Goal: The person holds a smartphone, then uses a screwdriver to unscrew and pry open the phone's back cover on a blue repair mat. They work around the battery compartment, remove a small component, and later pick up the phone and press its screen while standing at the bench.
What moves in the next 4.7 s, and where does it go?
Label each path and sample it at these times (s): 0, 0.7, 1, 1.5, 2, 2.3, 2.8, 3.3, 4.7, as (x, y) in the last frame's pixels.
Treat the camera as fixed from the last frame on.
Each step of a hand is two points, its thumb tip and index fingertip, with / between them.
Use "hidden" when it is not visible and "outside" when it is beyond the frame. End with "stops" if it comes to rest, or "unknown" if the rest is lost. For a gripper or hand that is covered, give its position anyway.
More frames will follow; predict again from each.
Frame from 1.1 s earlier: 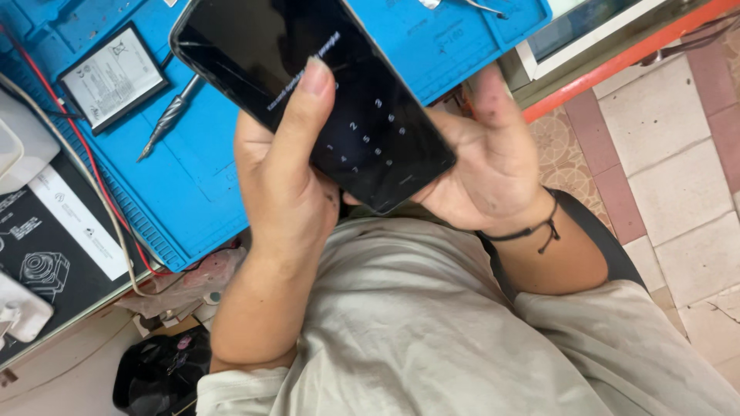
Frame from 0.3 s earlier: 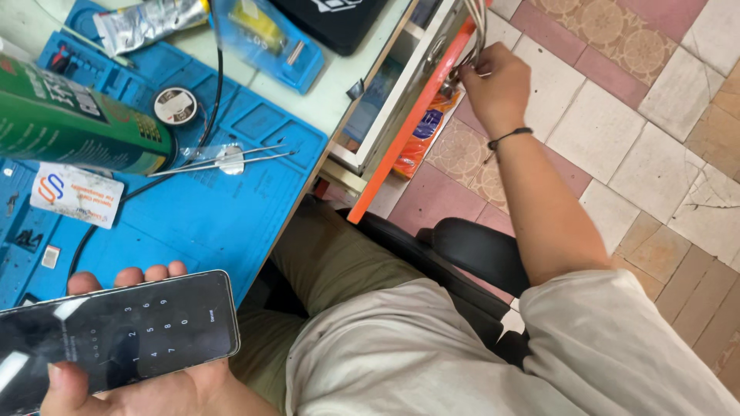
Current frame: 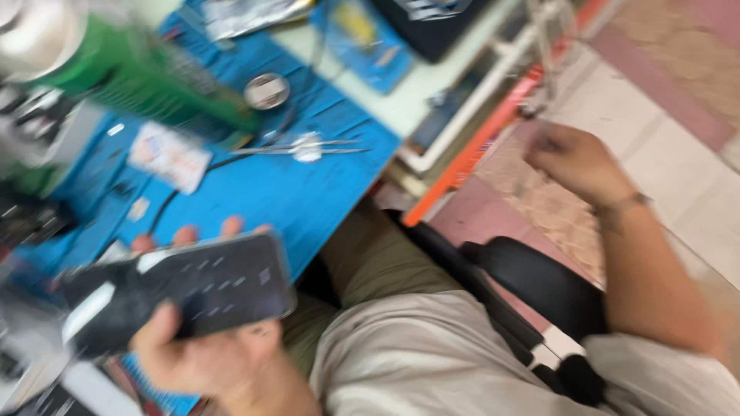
smartphone with open back: (176, 291) (286, 215) (297, 213) (300, 220) (318, 188) (338, 181) (345, 184) (348, 188) (341, 224)
grey charging cable: (549, 64) (537, 119) (564, 112) (534, 122) (521, 105) (516, 94) (507, 95) (506, 106) (530, 57)
left hand: (165, 309)/(146, 240) (340, 233)/(244, 159) (354, 231)/(260, 151) (359, 230)/(278, 163) (359, 201)/(287, 139) (377, 193)/(309, 136) (385, 199)/(321, 136) (384, 204)/(329, 140) (375, 238)/(325, 178)
right hand: (532, 156)/(530, 150) (448, 195)/(455, 171) (452, 192)/(469, 168) (433, 195)/(442, 180) (462, 180)/(456, 167) (447, 177)/(446, 149) (436, 182)/(433, 159) (435, 196)/(428, 173) (487, 189)/(479, 160)

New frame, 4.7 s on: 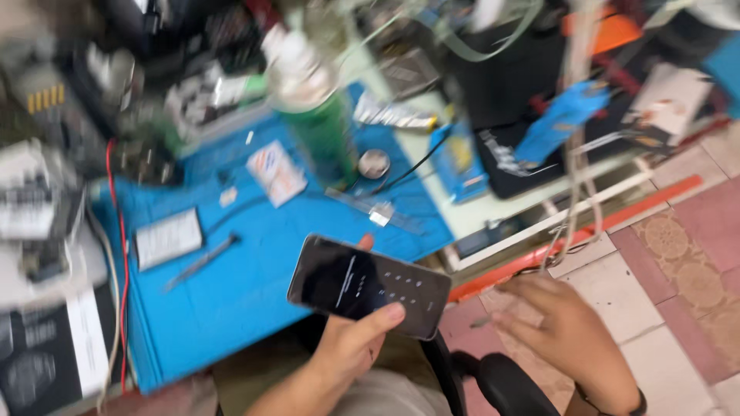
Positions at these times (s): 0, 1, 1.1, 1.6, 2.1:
smartphone with open back: (369, 287) (308, 269) (314, 263) (320, 271) (303, 273)
left hand: (397, 312)/(372, 244) outside/(317, 349) outside/(306, 350) (298, 371)/(277, 347) (307, 342)/(274, 328)
right hand: (502, 315)/(503, 287) (351, 267)/(329, 262) (352, 266)/(330, 260) (366, 283)/(336, 270) (339, 286)/(330, 277)

